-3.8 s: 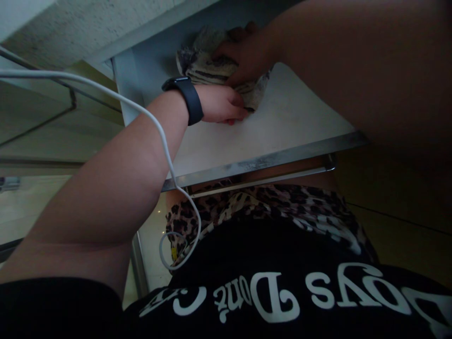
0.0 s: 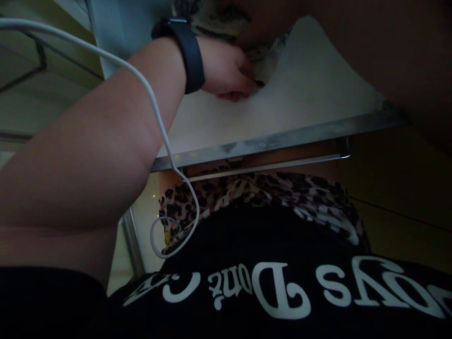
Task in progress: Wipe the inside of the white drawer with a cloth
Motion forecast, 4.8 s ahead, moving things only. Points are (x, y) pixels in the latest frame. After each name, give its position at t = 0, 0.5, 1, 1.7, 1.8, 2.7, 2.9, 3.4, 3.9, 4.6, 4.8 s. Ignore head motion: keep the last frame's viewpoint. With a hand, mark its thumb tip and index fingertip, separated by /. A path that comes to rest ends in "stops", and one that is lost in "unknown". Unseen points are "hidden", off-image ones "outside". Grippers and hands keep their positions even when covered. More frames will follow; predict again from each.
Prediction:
right hand: (234, 53)/(221, 12) (229, 53)/(219, 11) (229, 60)/(219, 10) (229, 63)/(219, 15) stops

